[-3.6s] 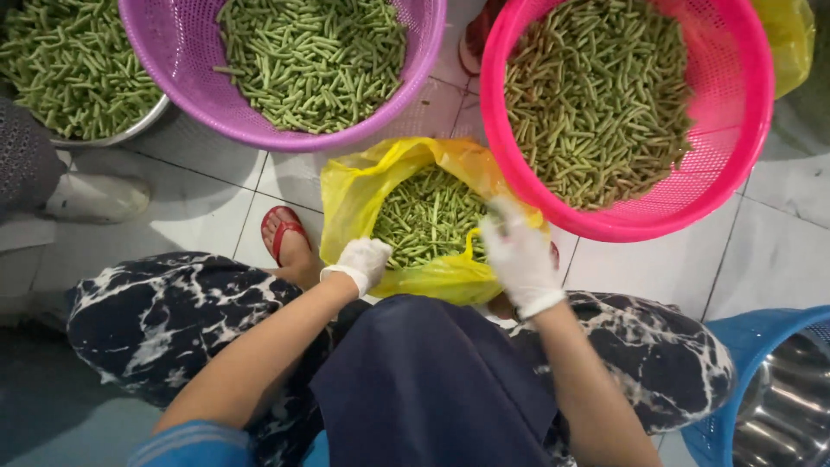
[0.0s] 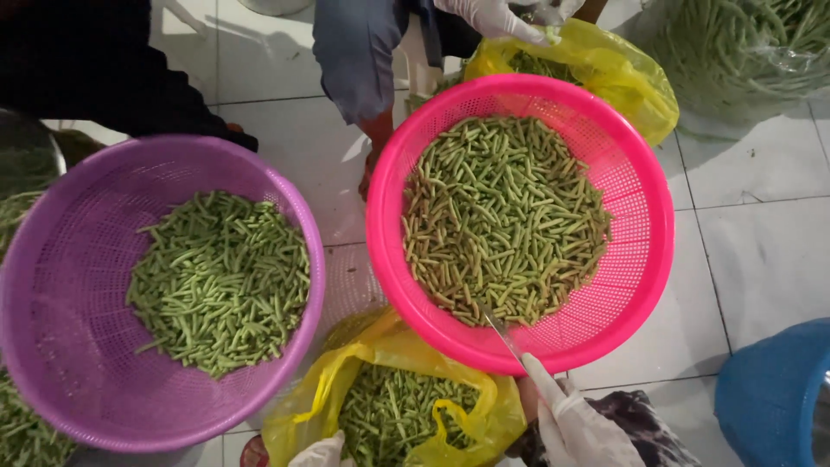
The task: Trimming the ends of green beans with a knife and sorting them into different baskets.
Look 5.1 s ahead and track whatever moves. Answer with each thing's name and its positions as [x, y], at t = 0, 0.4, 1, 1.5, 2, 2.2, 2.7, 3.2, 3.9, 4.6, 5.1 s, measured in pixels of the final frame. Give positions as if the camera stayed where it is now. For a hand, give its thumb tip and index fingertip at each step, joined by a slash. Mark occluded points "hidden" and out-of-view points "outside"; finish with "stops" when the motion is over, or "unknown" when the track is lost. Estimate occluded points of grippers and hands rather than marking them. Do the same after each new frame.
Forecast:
knife with pink handle: [511, 345] [505, 364] [516, 395] [499, 420] [487, 421] [499, 422] [491, 457] [444, 433] outside outside outside
green bean: hidden hidden hidden hidden hidden hidden hidden outside outside [343, 446] outside
right hand: [562, 388]/[528, 366] [534, 434]/[523, 369] [553, 465]/[529, 392] outside/[510, 413] [514, 465]/[495, 401] [519, 460]/[502, 402] outside/[494, 441] outside/[443, 441] outside outside outside

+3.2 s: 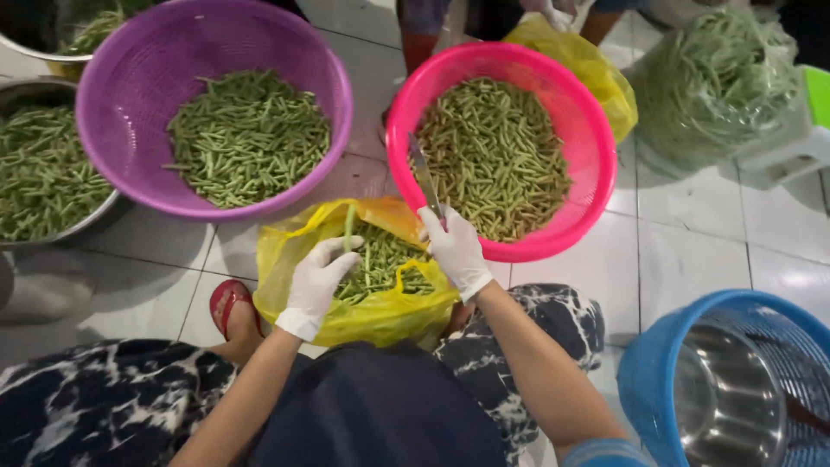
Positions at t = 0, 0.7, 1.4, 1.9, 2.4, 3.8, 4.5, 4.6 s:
knife with pink handle: [431, 192] [384, 211] [368, 210] [350, 219] [372, 249] [380, 209] [364, 220] [370, 207]
green bean: [349, 231] [367, 246] [346, 213] [345, 239] [337, 237] [359, 243] [359, 245] [369, 233]
left hand: [357, 255]/[355, 239] [361, 261]/[362, 249] [339, 225]/[343, 217] [341, 252]/[345, 240] [340, 247]/[336, 243] [353, 249]/[363, 228] [354, 248]/[360, 247] [360, 241]/[368, 241]
right hand: [421, 210]/[425, 211] [373, 232]/[375, 231] [377, 203]/[358, 250] [364, 233]/[358, 219] [377, 226]/[360, 256] [366, 221]/[374, 215] [363, 231]/[377, 224] [370, 219]/[381, 219]

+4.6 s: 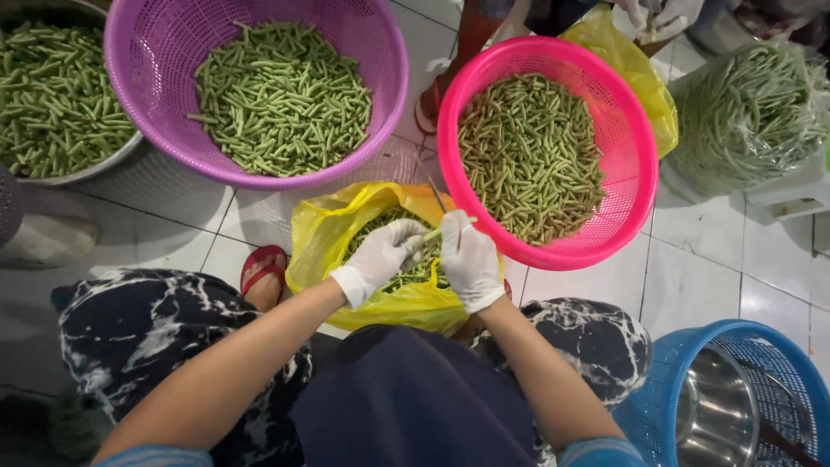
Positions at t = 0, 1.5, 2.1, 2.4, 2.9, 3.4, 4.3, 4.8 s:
knife with pink handle: [442, 208] [426, 304] [433, 288] [447, 261] [444, 244] [441, 225] [454, 216] [438, 219]
green bean: hidden hidden hidden hidden [330, 211] [365, 222] [426, 241] [417, 224]
left hand: [423, 240]/[428, 240] [365, 311]/[351, 312] [347, 290]/[340, 288] [345, 264]/[340, 261] [340, 235]/[329, 231] [370, 288]/[368, 282] [419, 253]/[418, 244] [413, 238]/[411, 232]
right hand: [444, 221]/[449, 221] [414, 312]/[422, 303] [430, 294]/[436, 286] [436, 264]/[446, 257] [394, 317]/[400, 317] [420, 242]/[427, 238] [436, 228]/[433, 222] [443, 233]/[433, 203]

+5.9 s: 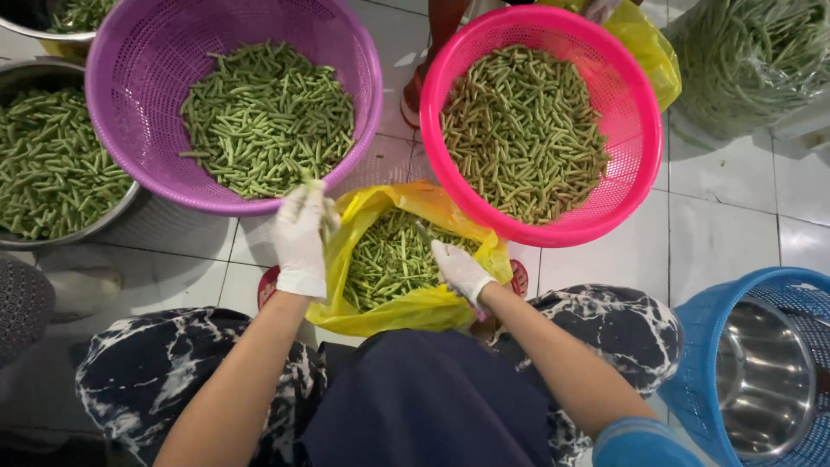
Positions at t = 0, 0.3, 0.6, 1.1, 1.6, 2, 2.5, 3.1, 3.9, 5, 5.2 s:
knife with pink handle: [434, 243] [430, 223] [445, 207] [441, 204] [438, 202] [414, 224] [411, 231] [454, 191] [456, 270] [453, 196] [457, 188]
green bean: [313, 189] [405, 242] [415, 238] [412, 239] [418, 237] [402, 231] [400, 238] hidden hidden hidden hidden
left hand: [322, 190]/[327, 189] [402, 250]/[404, 234] [409, 250]/[412, 248] [405, 247]/[411, 240] [413, 247]/[420, 246] [398, 238]/[407, 250] [400, 243]/[401, 258] [402, 255]/[407, 241] [363, 302]/[358, 303] [417, 251]/[411, 248] [414, 275]/[409, 244]
right hand: [431, 244]/[438, 252] [413, 222]/[419, 246] [438, 214]/[431, 197] [452, 210]/[463, 195] [423, 221]/[429, 223] [416, 236]/[403, 203] [409, 238]/[408, 233] [454, 204]/[461, 196] [443, 270]/[447, 264] [429, 212]/[434, 213] [434, 208]/[437, 208]

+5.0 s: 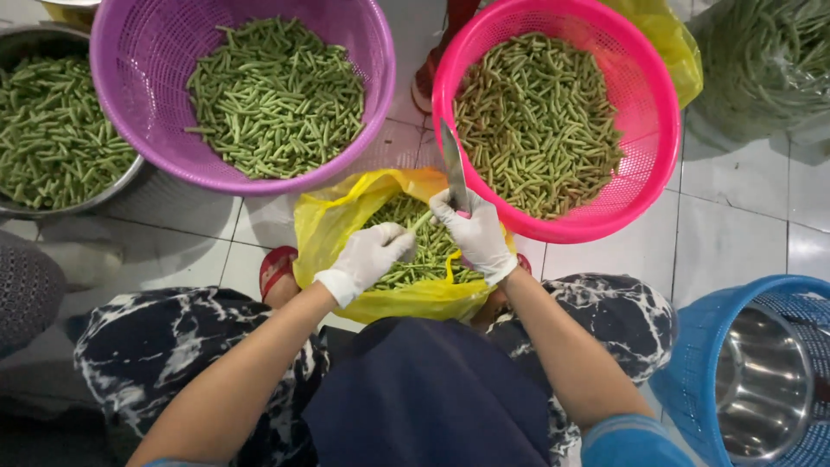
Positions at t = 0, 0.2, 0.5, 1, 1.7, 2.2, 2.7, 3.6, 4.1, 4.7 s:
knife with pink handle: [458, 184] [463, 176] [447, 197] [431, 199] [436, 209] [442, 214] [492, 161] [413, 230] [435, 213] [444, 208]
green bean: [419, 223] [413, 228] [418, 222] [419, 220] [399, 203] [415, 221] [421, 229] [407, 237] hidden hidden
left hand: [418, 240]/[412, 236] [414, 263]/[410, 232] [419, 232]/[416, 224] [420, 230]/[421, 221] [395, 207]/[390, 204] [411, 232]/[415, 234] [412, 243]/[419, 212] [408, 241]/[412, 243] [363, 270]/[362, 267] [381, 251]/[367, 251]
right hand: [432, 199]/[437, 201] [438, 195]/[441, 196] [430, 204]/[431, 196] [444, 203]/[424, 211] [420, 218]/[421, 212] [437, 224]/[426, 186] [472, 186]/[495, 152] [415, 232]/[416, 221] [444, 226]/[454, 267] [442, 223]/[448, 259]

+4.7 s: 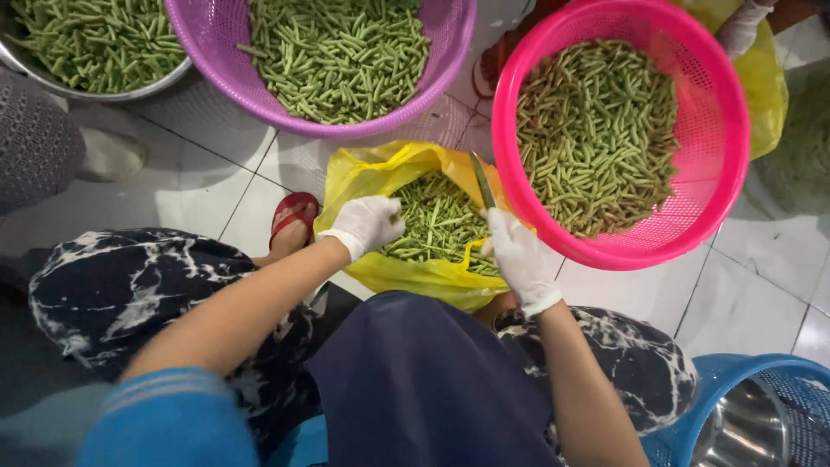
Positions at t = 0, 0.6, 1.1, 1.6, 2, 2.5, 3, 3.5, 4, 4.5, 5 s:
knife with pink handle: [488, 197] [528, 179] [524, 173] [482, 203] [473, 214] [491, 184] [456, 200] [521, 194] [511, 211] [468, 205] [412, 270]
green bean: hidden [449, 209] [461, 187] [456, 207] [358, 140] [452, 207] [458, 209] [471, 211] [466, 204] [439, 186] [414, 169]
left hand: [405, 223]/[391, 219] [421, 208]/[437, 165] [457, 204]/[453, 187] [452, 211]/[455, 205] [365, 107]/[362, 102] [446, 214]/[451, 201] [445, 217]/[445, 208] [458, 209]/[462, 212] [455, 210]/[458, 209] [448, 216]/[453, 231] [410, 177]/[425, 188]
right hand: [482, 211]/[476, 250] [495, 200]/[500, 188] [532, 190]/[514, 175] [494, 193]/[465, 209] [464, 223]/[474, 230] [462, 195]/[467, 183] [460, 211]/[460, 200] [544, 175]/[484, 190] [487, 206]/[496, 187] [485, 210]/[486, 214] [428, 267]/[433, 266]

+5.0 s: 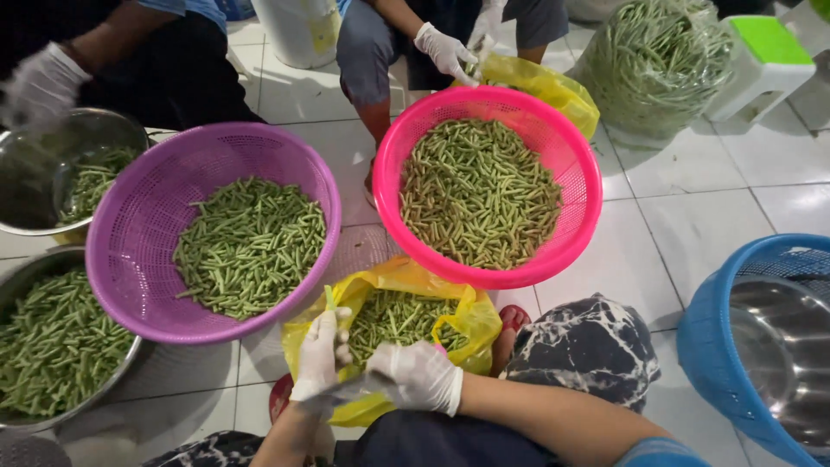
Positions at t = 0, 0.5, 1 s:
knife with pink handle: [359, 387] [402, 320] [401, 291]
green bean: [329, 305] [381, 318] [375, 310]
left hand: [329, 313]/[347, 313] [375, 332]/[378, 335] [372, 331]/[370, 327]
right hand: [371, 375]/[374, 372] [382, 323]/[383, 304] [390, 295]/[396, 292]

